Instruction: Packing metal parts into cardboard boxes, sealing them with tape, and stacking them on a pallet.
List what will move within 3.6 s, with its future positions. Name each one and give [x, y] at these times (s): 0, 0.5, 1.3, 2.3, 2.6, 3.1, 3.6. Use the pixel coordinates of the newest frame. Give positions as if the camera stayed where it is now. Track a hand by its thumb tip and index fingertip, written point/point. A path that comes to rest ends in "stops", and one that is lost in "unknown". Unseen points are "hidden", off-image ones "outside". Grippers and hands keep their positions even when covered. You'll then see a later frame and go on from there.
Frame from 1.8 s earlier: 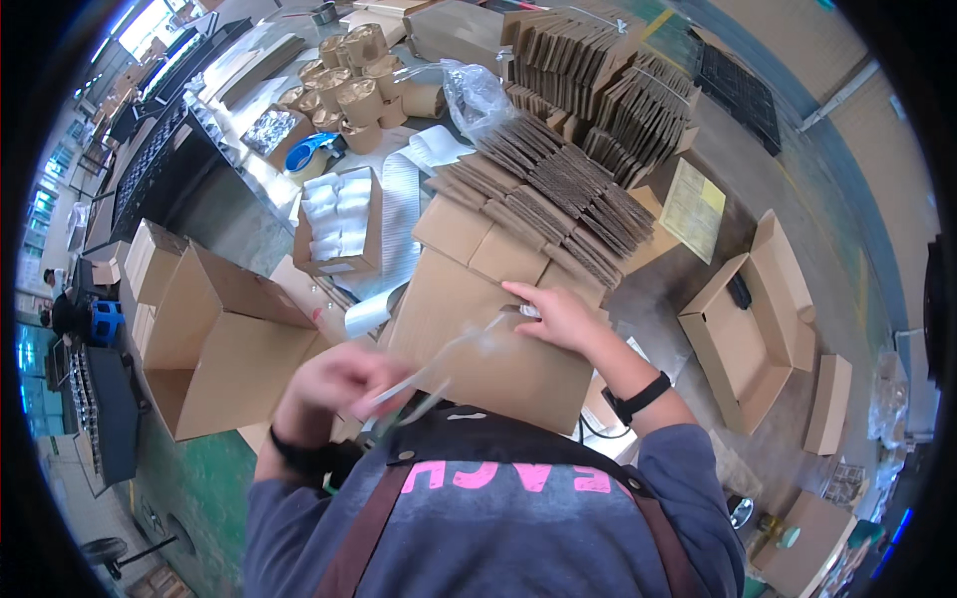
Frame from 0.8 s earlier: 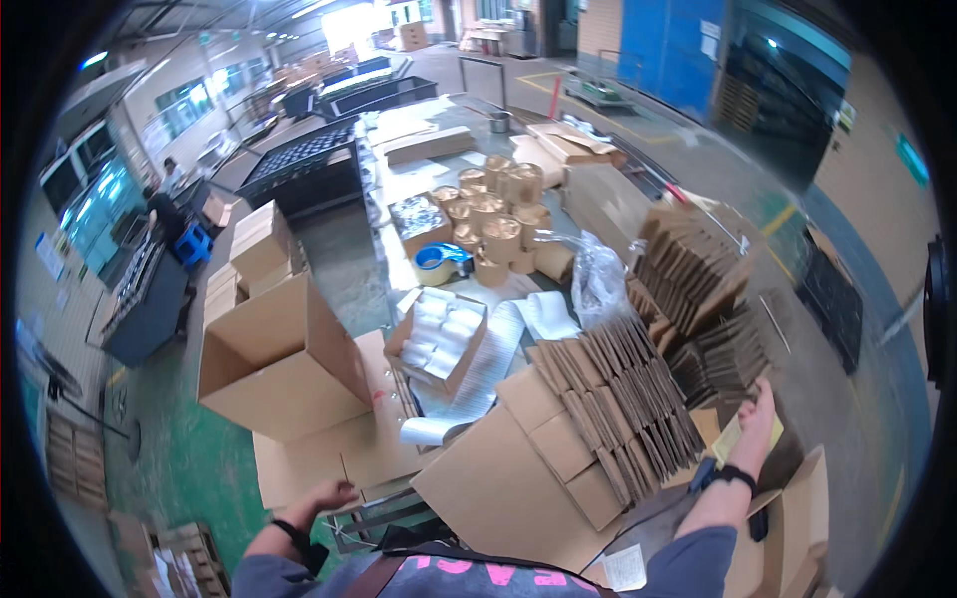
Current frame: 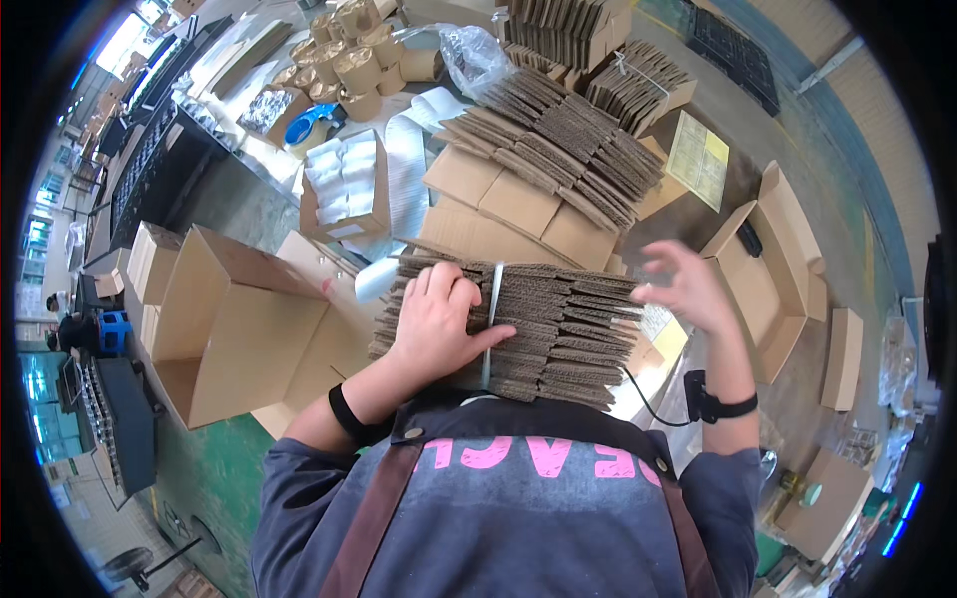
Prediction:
bundle of flat cardboard dividers: [511, 329] [501, 328] [495, 319] [551, 101] [533, 163] [547, 142] [547, 142]
small utility blade: hidden [529, 317] [567, 184] [582, 124] [585, 112] [460, 386] [462, 318]
white plastic strap: [495, 299] [495, 300] [435, 387] [536, 223] [529, 232] [387, 379] hidden
left hand: [504, 328]/[473, 302] [495, 334]/[486, 330] [447, 411]/[442, 405] [530, 170]/[525, 196] [521, 219]/[530, 236] [331, 333]/[363, 337] [371, 467]/[356, 454]
right hand: [642, 289]/[652, 255] [538, 326]/[545, 313] [551, 201]/[562, 171] [587, 85]/[589, 47] [566, 131]/[577, 97] [451, 412]/[421, 373] [465, 339]/[454, 321]

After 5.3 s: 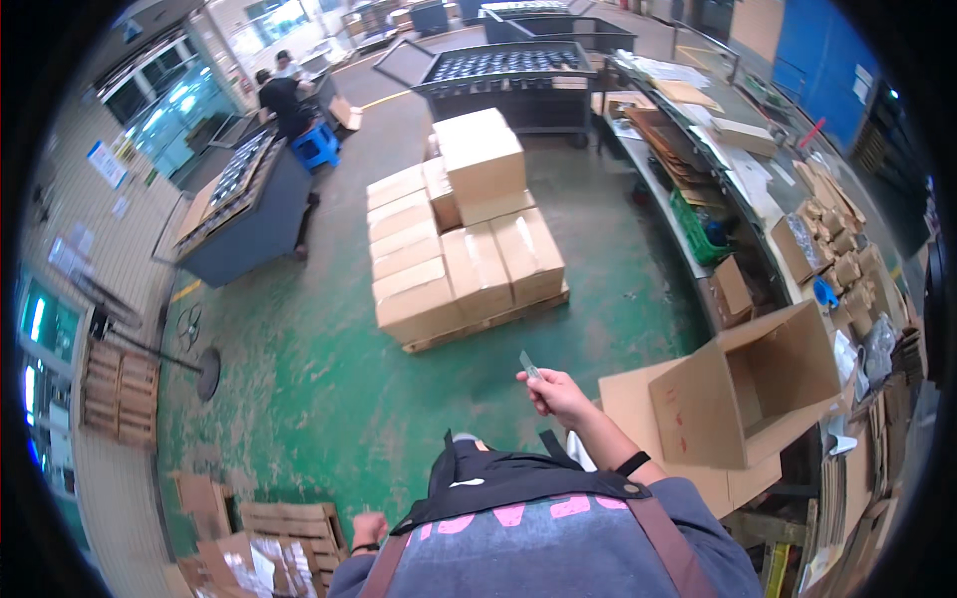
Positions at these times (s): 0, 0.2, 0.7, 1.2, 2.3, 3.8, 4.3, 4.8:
small utility blade: [529, 366] [565, 300] [700, 283] [726, 232] hidden hidden hidden hidden
left hand: [382, 517]/[383, 519] [381, 480]/[380, 478] [543, 180]/[543, 183] [736, 199]/[736, 194] [607, 160]/[603, 160] [484, 129]/[467, 131] stops
right hand: [529, 381]/[521, 382] [565, 312]/[556, 309] [693, 283]/[694, 279] [724, 231]/[724, 236] [673, 193]/[670, 196] [513, 134]/[515, 135] [520, 148]/[522, 148] [508, 145]/[497, 158]

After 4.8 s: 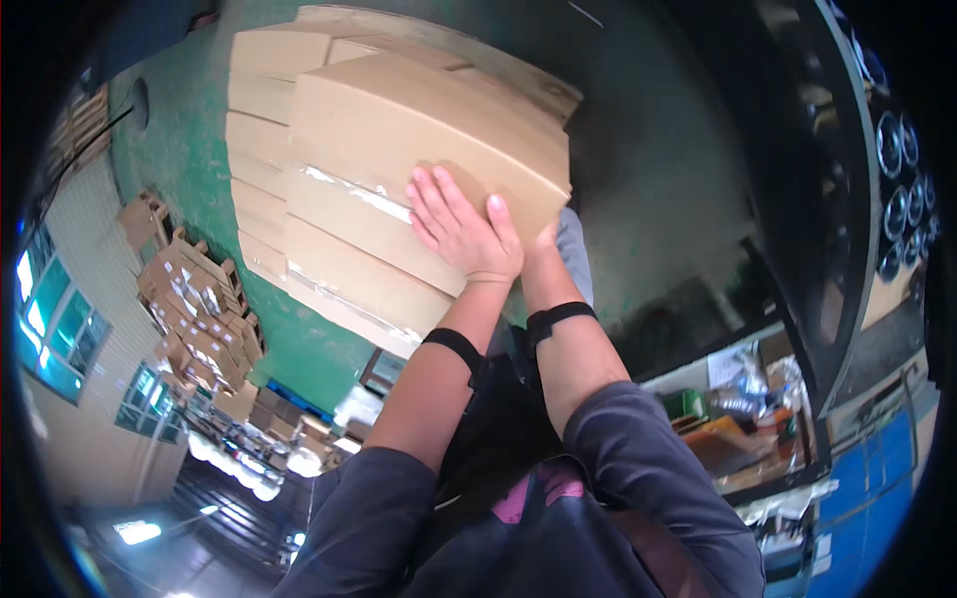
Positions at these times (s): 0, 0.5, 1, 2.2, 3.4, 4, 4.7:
slotted cardboard divider: hidden hidden hidden hidden [428, 530] [428, 529] [365, 512]
left hand: [505, 194]/[440, 168] [529, 330]/[513, 290] [456, 481]/[459, 476] [403, 513]/[406, 508] [430, 526]/[434, 526] [428, 532]/[431, 532] [370, 528]/[372, 521]
right hand: [580, 183]/[530, 165] [714, 294]/[719, 293] [431, 372]/[421, 353] [338, 490]/[338, 488] [360, 516]/[356, 512] [358, 524]/[356, 520] [363, 530]/[360, 519]

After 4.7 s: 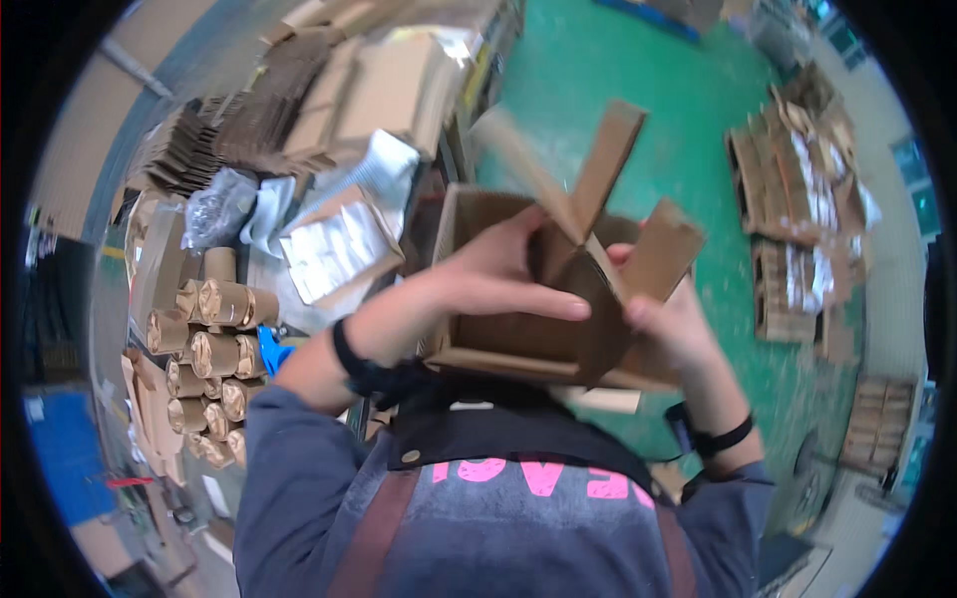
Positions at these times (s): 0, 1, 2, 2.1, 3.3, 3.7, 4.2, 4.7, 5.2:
large open cardboard box: [546, 292] [546, 292] [554, 313] [553, 310] [547, 292] [557, 295] [549, 323] [543, 303] [523, 308]
slotted cardboard divider: [595, 247] [546, 337] hidden hidden [543, 306] [543, 306] [543, 306] [543, 306] [538, 320]
left hand: [580, 315]/[560, 212] [494, 372]/[486, 371] [534, 229]/[533, 181] [549, 236]/[548, 193] [498, 211]/[511, 166] [474, 375]/[483, 346] [473, 412]/[479, 406] [468, 379]/[478, 365] [484, 390]/[493, 366]
right hand: [620, 305]/[623, 242] [590, 325]/[590, 277] [563, 399]/[552, 349] [560, 397]/[551, 352] [517, 396]/[514, 372] [600, 382]/[593, 334] [589, 423]/[589, 408] [574, 334]/[575, 324] [557, 348]/[568, 358]

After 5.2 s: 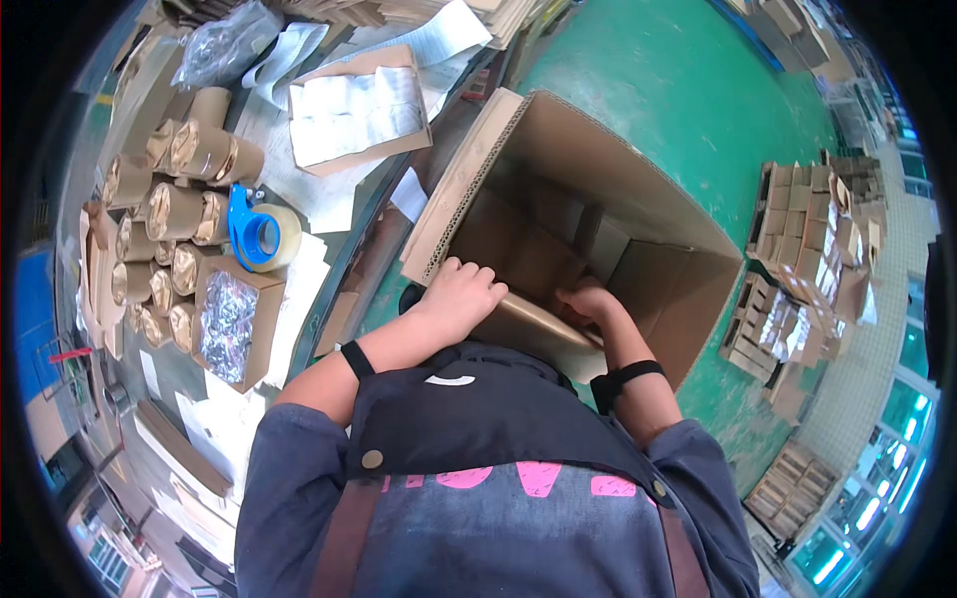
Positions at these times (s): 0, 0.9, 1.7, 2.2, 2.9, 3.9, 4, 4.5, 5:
large open cardboard box: [576, 247] [598, 241] stops
slotted cardboard divider: [546, 254] hidden hidden hidden [582, 243] [582, 243] [582, 243] [559, 237] [574, 243]
cardboard-wrapped cylindrical part: hidden [141, 333] [154, 328] [173, 361] [183, 347] [164, 313] [236, 283] [484, 229] [493, 233]
cardboard-wrapped cylindrical part: [184, 324] [184, 324] [188, 341] [208, 376] [209, 375] [231, 414] [289, 408] [444, 352] [444, 344]
cardboard-wrapped cylindrical part: hidden [138, 269] [138, 269] [137, 268] [150, 319] [520, 165] [519, 169] [524, 180] [524, 180]
cardboard-wrapped cylindrical part: hidden [155, 298] [174, 306] [152, 313] [180, 461] [502, 229] [498, 227] [509, 244] [509, 244]
left hand: [476, 314]/[495, 291] [184, 319]/[167, 330] [197, 345]/[163, 330] [214, 375]/[187, 365] [196, 370]/[181, 362] [208, 458]/[157, 388] [264, 462]/[201, 367] [428, 381]/[398, 275] [441, 363]/[417, 267]
right hand: [557, 291]/[563, 305] [535, 203]/[529, 198] [194, 310]/[163, 279] [152, 313]/[137, 270] [249, 494]/[197, 389] [500, 237]/[526, 197] [488, 245]/[521, 201] [559, 207]/[570, 203] [581, 204]/[588, 214]

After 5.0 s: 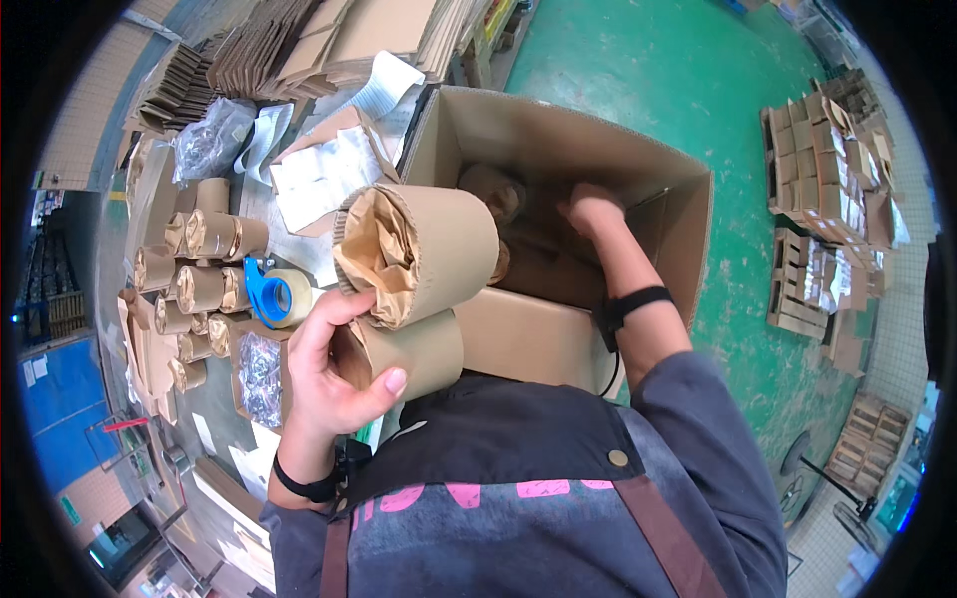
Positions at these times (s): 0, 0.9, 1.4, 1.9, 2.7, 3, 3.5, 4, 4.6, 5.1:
slotted cardboard divider: [550, 242] [489, 245] [489, 245] [518, 233] [552, 220] [540, 208] [534, 206] [568, 219] [579, 235] [536, 227]
cardboard-wrapped cylindrical part: [419, 251] [359, 269] [402, 237] [458, 216] [489, 170] [476, 176] [488, 177] [479, 187] stops
cardboard-wrapped cylindrical part: [404, 356] [363, 373] [389, 348] [435, 328] [487, 241] [473, 236] [482, 237] [492, 229] [542, 215] [525, 212]
cardboard-wrapped cylindrical part: [490, 194] [554, 257] [575, 266] [554, 268] [522, 271] stops
left hand: [395, 371]/[363, 295] [343, 392]/[313, 317] [366, 367]/[348, 284] [420, 343]/[402, 268] [498, 223]/[474, 196] [493, 221]/[466, 194] [499, 225]/[477, 197] [509, 208]/[478, 184] [556, 218]/[537, 184] [509, 280]/[486, 264]
right hand: [558, 204]/[570, 211] [562, 261]/[576, 228] [548, 276]/[576, 260] [491, 190]/[490, 178] [510, 235]/[506, 216] [517, 233]/[518, 207] [510, 247]/[505, 235] [538, 230]/[540, 196] [569, 214]/[577, 213] [581, 225]/[582, 233]

